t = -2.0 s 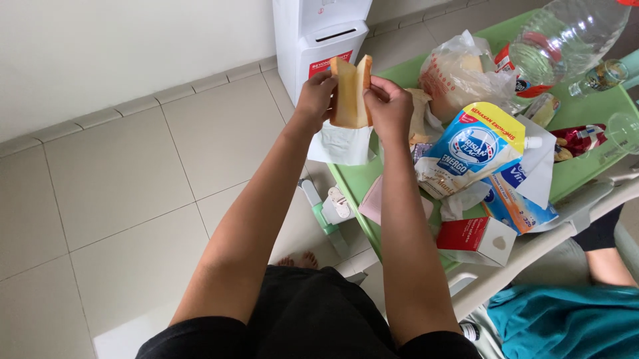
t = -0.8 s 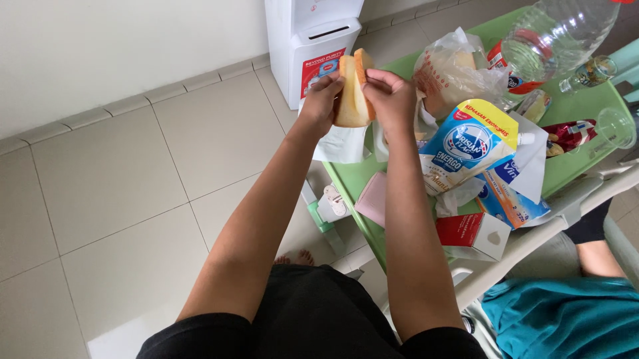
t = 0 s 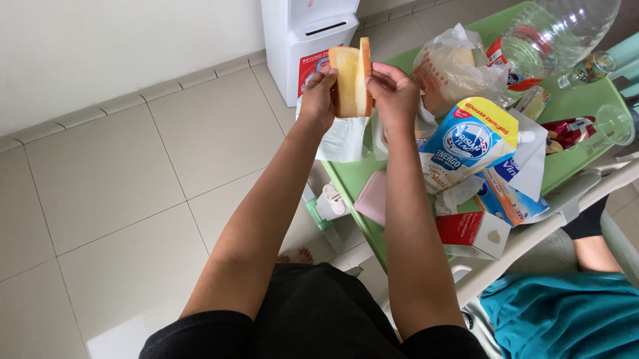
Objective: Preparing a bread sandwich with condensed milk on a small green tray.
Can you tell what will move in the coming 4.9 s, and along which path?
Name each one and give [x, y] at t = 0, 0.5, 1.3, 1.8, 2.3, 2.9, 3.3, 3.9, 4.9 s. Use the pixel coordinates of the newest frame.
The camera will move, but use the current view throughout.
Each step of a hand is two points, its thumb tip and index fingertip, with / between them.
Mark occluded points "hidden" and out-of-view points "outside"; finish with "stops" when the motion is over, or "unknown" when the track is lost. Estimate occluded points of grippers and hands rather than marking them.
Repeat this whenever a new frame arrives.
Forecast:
folded bread slice: [351, 80] [349, 76] [387, 85] [365, 91] [333, 126] [331, 128] [328, 132] [328, 142] [328, 142]
folded bread slice: hidden hidden [402, 126] [402, 126] [406, 115] [411, 111] [350, 98] [334, 116] [337, 114]
folded bread slice: hidden hidden hidden hidden hidden [402, 126] [402, 126] hidden [402, 103]
white paper tissue: [379, 142] [379, 142] [379, 142] [379, 142] [379, 142] [379, 142] [379, 142] [379, 142] [389, 124]
left hand: [333, 69]/[339, 63] [334, 70]/[340, 64] [381, 75]/[381, 78] [350, 81]/[352, 83] [330, 118]/[322, 119] [326, 123]/[309, 115] [314, 112]/[312, 120] [320, 97]/[310, 106] [333, 114]/[312, 91]
right hand: [366, 77]/[370, 63] [351, 79]/[356, 66] [387, 93]/[407, 85] [400, 106]/[431, 94] [394, 125]/[438, 101] [394, 116]/[436, 93] [334, 115]/[374, 88] [370, 100]/[401, 85] [388, 124]/[430, 89]

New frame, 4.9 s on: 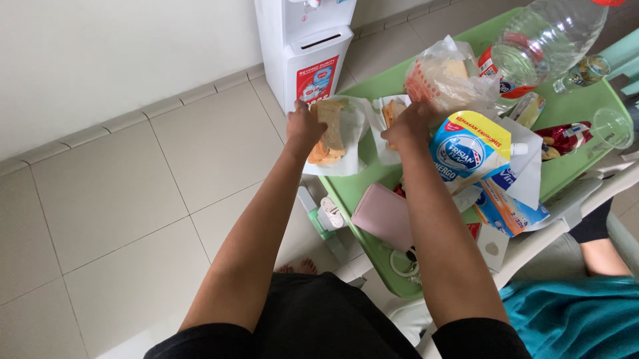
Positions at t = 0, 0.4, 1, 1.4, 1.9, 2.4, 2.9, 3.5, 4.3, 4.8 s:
folded bread slice: [394, 115] [400, 113] [403, 115] [408, 92] [336, 106] [333, 116] [329, 114] [330, 107] [339, 108] [344, 102]
white paper tissue: [383, 135] [395, 132] [402, 141] [408, 145] [402, 123] stops
left hand: [326, 127]/[305, 105] [376, 139]/[380, 131] [384, 168]/[370, 159] [383, 152]/[370, 141] [328, 91]/[333, 103] [330, 111]/[318, 104] [329, 112]/[305, 114] [338, 112]/[318, 107] [325, 90]/[314, 57] [336, 97]/[323, 96]
right hand: [383, 134]/[422, 98] [388, 125]/[423, 103] [393, 122]/[419, 114] [407, 94]/[419, 91] [326, 122]/[356, 87] [340, 120]/[340, 118] [337, 118]/[335, 125] [333, 130]/[339, 127] [347, 84]/[360, 56] [356, 100]/[357, 106]

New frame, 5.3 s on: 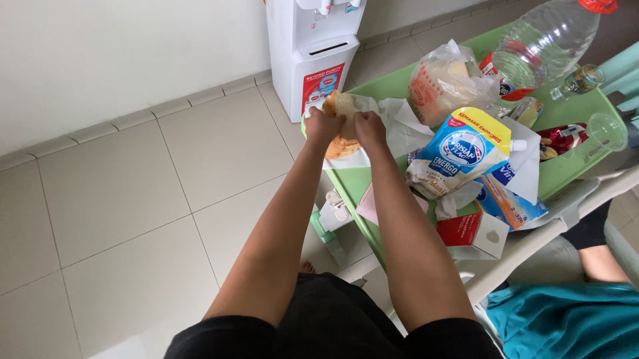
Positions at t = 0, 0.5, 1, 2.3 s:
folded bread slice: [342, 114] [340, 117] [340, 114] [344, 150]
left hand: [345, 117]/[316, 113] [342, 120]/[314, 107] [343, 119]/[313, 110] [343, 103]/[337, 73]
right hand: [358, 112]/[359, 119] [357, 119]/[361, 119] [352, 129]/[356, 126] [344, 101]/[358, 78]

